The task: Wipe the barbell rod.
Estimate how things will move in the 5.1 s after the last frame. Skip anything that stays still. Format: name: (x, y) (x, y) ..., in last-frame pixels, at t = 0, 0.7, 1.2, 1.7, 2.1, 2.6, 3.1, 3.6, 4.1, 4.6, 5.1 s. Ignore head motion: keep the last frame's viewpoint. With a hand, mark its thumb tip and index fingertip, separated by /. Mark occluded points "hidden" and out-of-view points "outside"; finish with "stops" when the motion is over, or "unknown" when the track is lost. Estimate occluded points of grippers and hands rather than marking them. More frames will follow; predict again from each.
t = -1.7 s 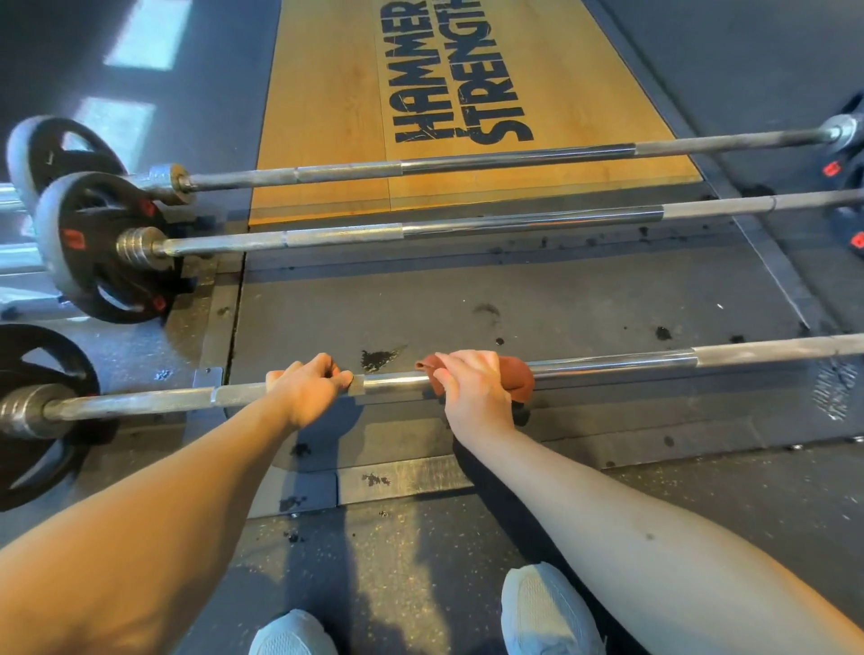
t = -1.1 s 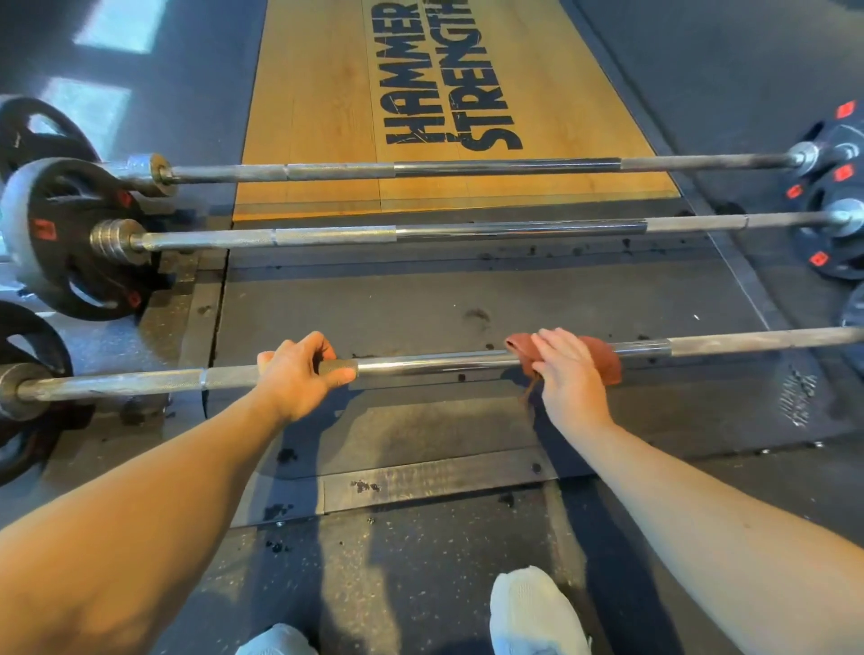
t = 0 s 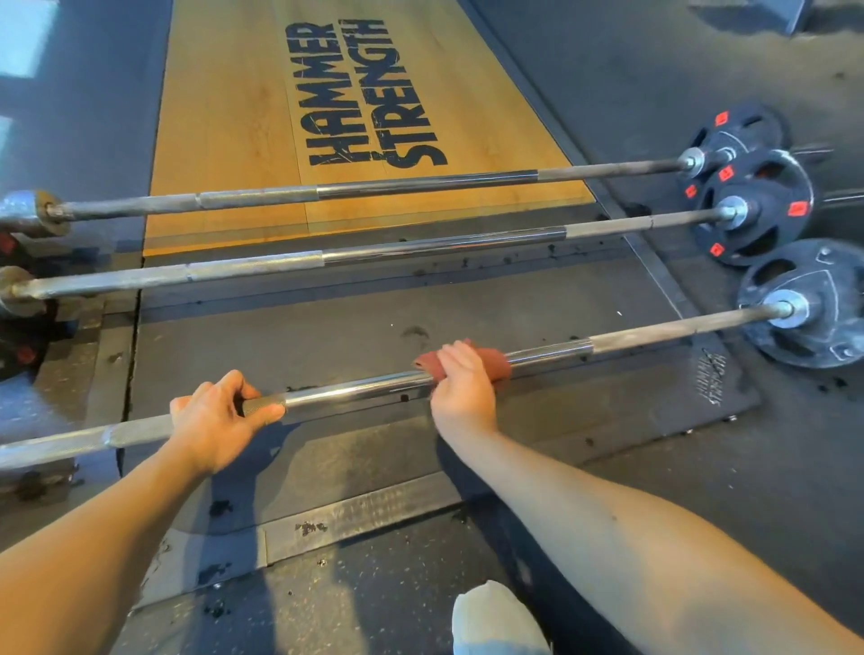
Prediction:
reddish-brown cleaning cloth: (463, 365) (413, 386) (362, 393) (468, 367) (337, 392) (325, 400) (513, 363) (405, 382) (595, 341) (418, 384) (403, 403)
left hand: (279, 399)/(252, 405) (288, 408)/(259, 414) (289, 403)/(263, 415) (287, 410)/(258, 404) (283, 412)/(253, 405) (278, 415)/(251, 411) (323, 398)/(304, 385) (311, 401)/(303, 392) (320, 395)/(311, 396) (341, 384)/(330, 364) (361, 369)/(354, 386)
right hand: (454, 390)/(443, 374) (376, 387)/(382, 368) (337, 408)/(330, 371) (432, 378)/(437, 352) (309, 398)/(308, 372) (303, 436)/(289, 406) (500, 366)/(496, 346) (396, 395)/(388, 378) (582, 344)/(578, 328) (429, 363)/(419, 353) (412, 388)/(406, 354)

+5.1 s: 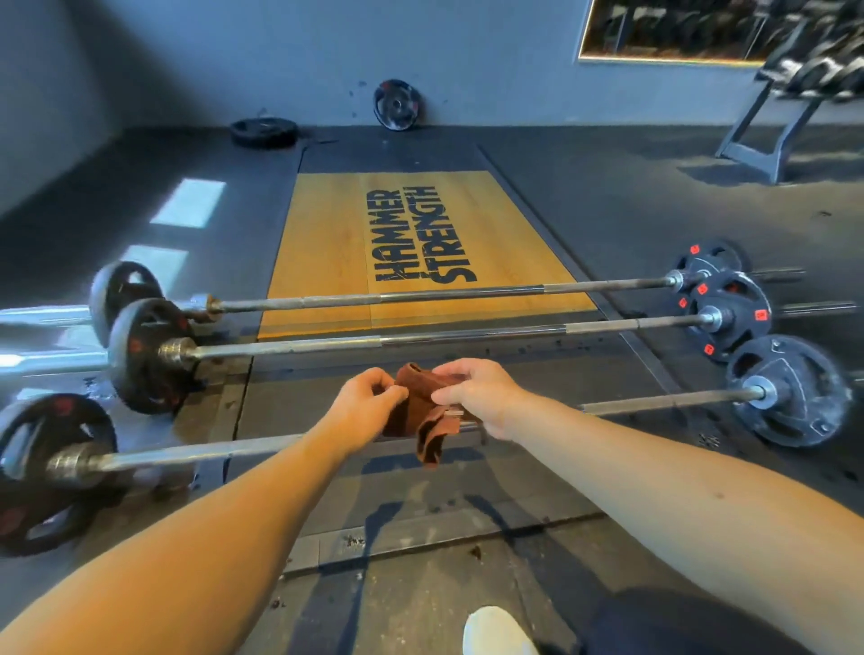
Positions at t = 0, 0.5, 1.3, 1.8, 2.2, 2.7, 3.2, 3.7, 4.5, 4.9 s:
reddish-brown cleaning cloth: (427, 409) (386, 461) (377, 434) (446, 429) (381, 431) (537, 413) (404, 430) (430, 426) (365, 432) (492, 418)
left hand: (403, 384)/(398, 395) (373, 430)/(353, 426) (355, 422)/(346, 421) (331, 441)/(318, 429) (330, 441)/(316, 430) (337, 449)/(330, 434) (339, 447)/(331, 430) (340, 442)/(325, 434) (340, 432)/(323, 439) (355, 447)/(345, 430)
right hand: (433, 401)/(430, 382) (404, 429)/(391, 432) (394, 449)/(380, 417) (444, 432)/(444, 405) (374, 445)/(364, 412) (533, 423)/(527, 395) (400, 447)/(397, 415) (429, 431)/(425, 411) (352, 435)/(349, 424) (496, 407)/(492, 410)

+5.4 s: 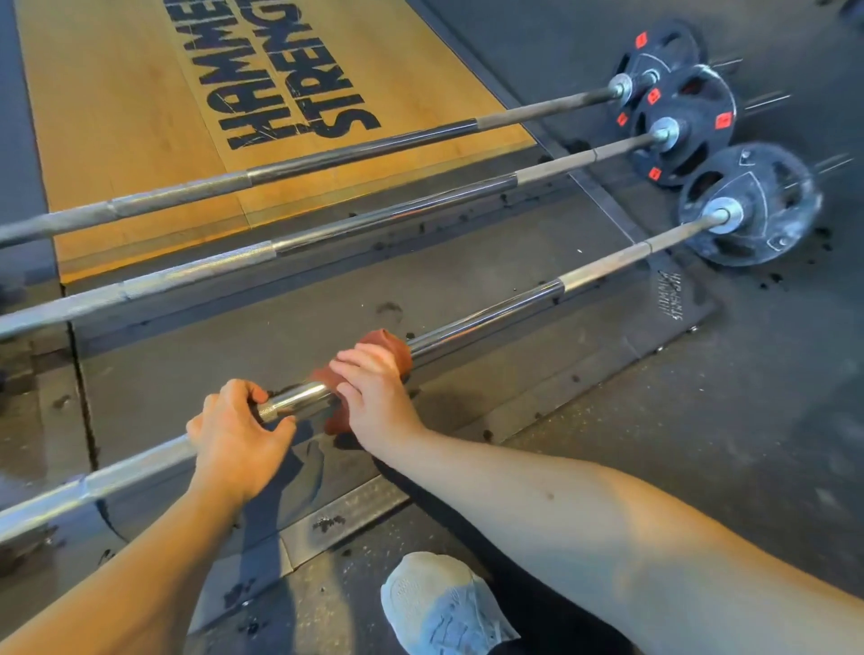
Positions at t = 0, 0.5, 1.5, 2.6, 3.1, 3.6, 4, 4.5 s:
reddish-brown cleaning cloth: (362, 373) (525, 296) (314, 370) (166, 427) (213, 448) (296, 420) (190, 450) (211, 435)
left hand: (291, 416)/(266, 405) (292, 411)/(269, 402) (186, 463)/(179, 437) outside (19, 559)/(57, 501) (56, 503)/(50, 472) (64, 498)/(52, 488) (68, 502)/(41, 500)
right hand: (355, 379)/(343, 365) (525, 289)/(518, 278) (307, 325)/(300, 322) (130, 387)/(133, 388) (189, 396)/(190, 397) (288, 385)/(288, 380) (177, 459)/(164, 456) (200, 451)/(189, 450)

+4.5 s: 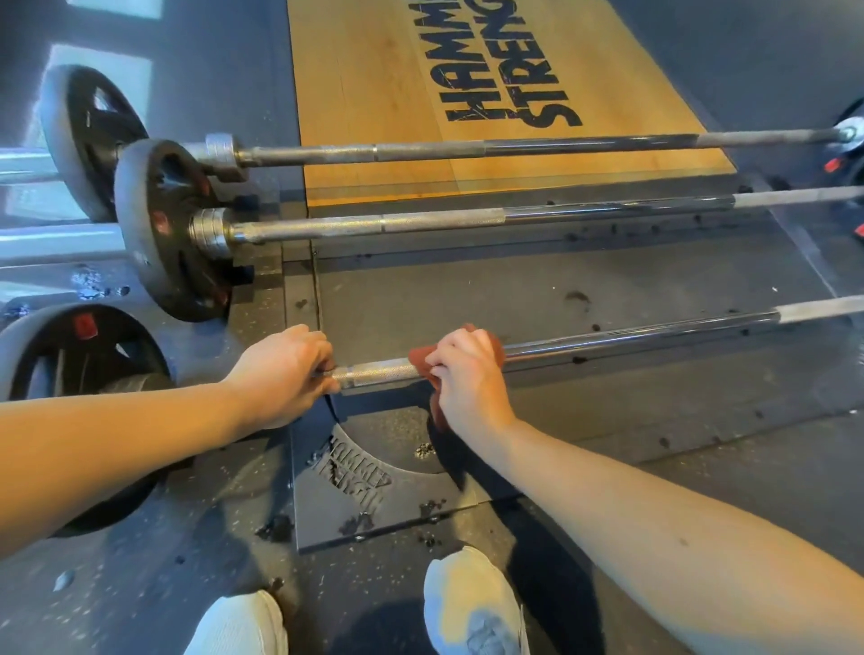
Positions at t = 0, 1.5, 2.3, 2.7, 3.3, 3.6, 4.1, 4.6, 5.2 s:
reddish-brown cleaning cloth: (454, 365) (395, 363) (388, 359) (270, 370) (262, 373) (419, 359) (262, 369) (278, 366) (338, 361)
left hand: (340, 386)/(330, 377) (189, 398)/(184, 383) (190, 398)/(189, 383) (187, 393)/(189, 380) (187, 390)/(189, 382) (193, 397)/(192, 380) (179, 396)/(182, 381) (115, 395)/(112, 379) (119, 393)/(121, 370)
right hand: (442, 375)/(432, 372) (380, 379)/(376, 377) (380, 392)/(373, 389) (274, 400)/(260, 400) (263, 400)/(250, 398) (401, 374)/(392, 367) (229, 377)/(231, 374) (244, 389)/(235, 387) (306, 386)/(299, 381)

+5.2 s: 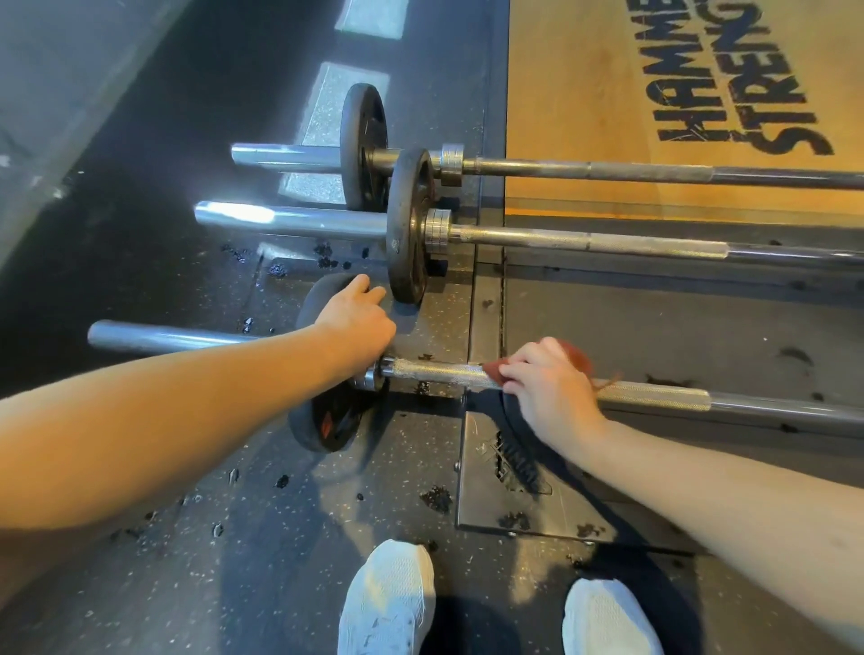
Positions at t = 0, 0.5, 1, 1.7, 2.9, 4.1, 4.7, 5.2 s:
reddish-brown cleaning cloth: (541, 367) (604, 383) (598, 394) (630, 449) (571, 384) (510, 386) (521, 392) (433, 381)
left hand: (366, 350)/(368, 332) (448, 381)/(446, 360) (453, 376)/(445, 364) (627, 398)/(614, 401) (586, 387)/(580, 374) (535, 392)/(534, 372) (564, 394)/(559, 363) (453, 368)/(453, 359)
right hand: (508, 383)/(501, 377) (590, 394)/(582, 381) (591, 400)/(584, 387) (654, 441)/(655, 413) (663, 407)/(662, 388) stops

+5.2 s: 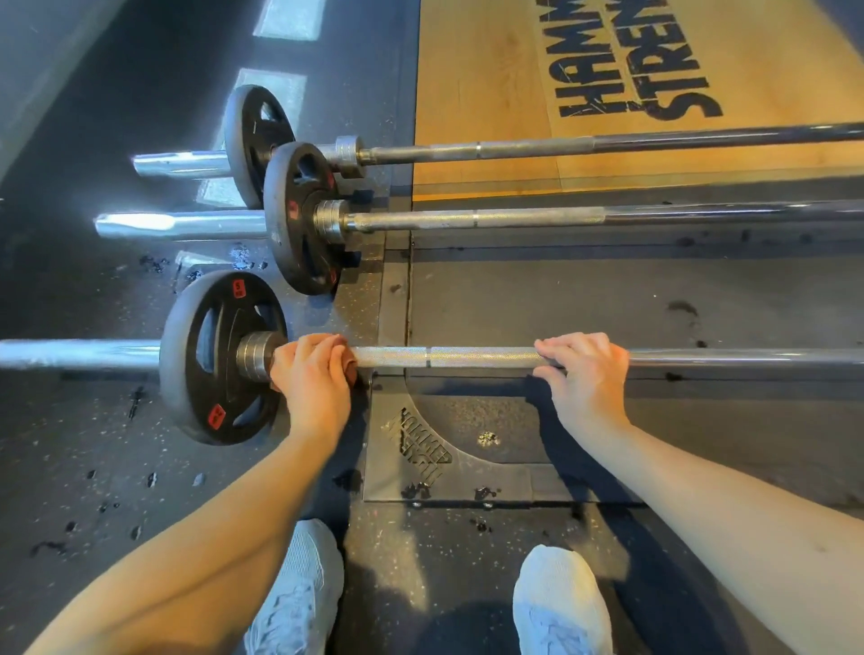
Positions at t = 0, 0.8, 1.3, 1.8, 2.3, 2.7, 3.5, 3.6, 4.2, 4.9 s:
reddish-brown cleaning cloth: (319, 363) (446, 362) (453, 363) (475, 368) (440, 368) (442, 369) (476, 367) (502, 369) (497, 364) (526, 368)
left hand: (335, 350)/(341, 341) (498, 347)/(499, 337) (501, 347)/(502, 341) (532, 354)/(531, 344) (457, 364)/(453, 348) (452, 359)/(448, 345) (525, 366)/(521, 356) (549, 368)/(546, 354) (532, 368)/(532, 352) (532, 364)/(531, 350)
right hand: (541, 363)/(538, 348) (570, 364)/(561, 352) (560, 365)/(553, 341) (574, 371)/(563, 330) (577, 355)/(564, 336) (580, 369)/(570, 354) (582, 354)/(571, 345) (589, 351)/(575, 344) (594, 342)/(571, 344) (582, 347)/(567, 343)

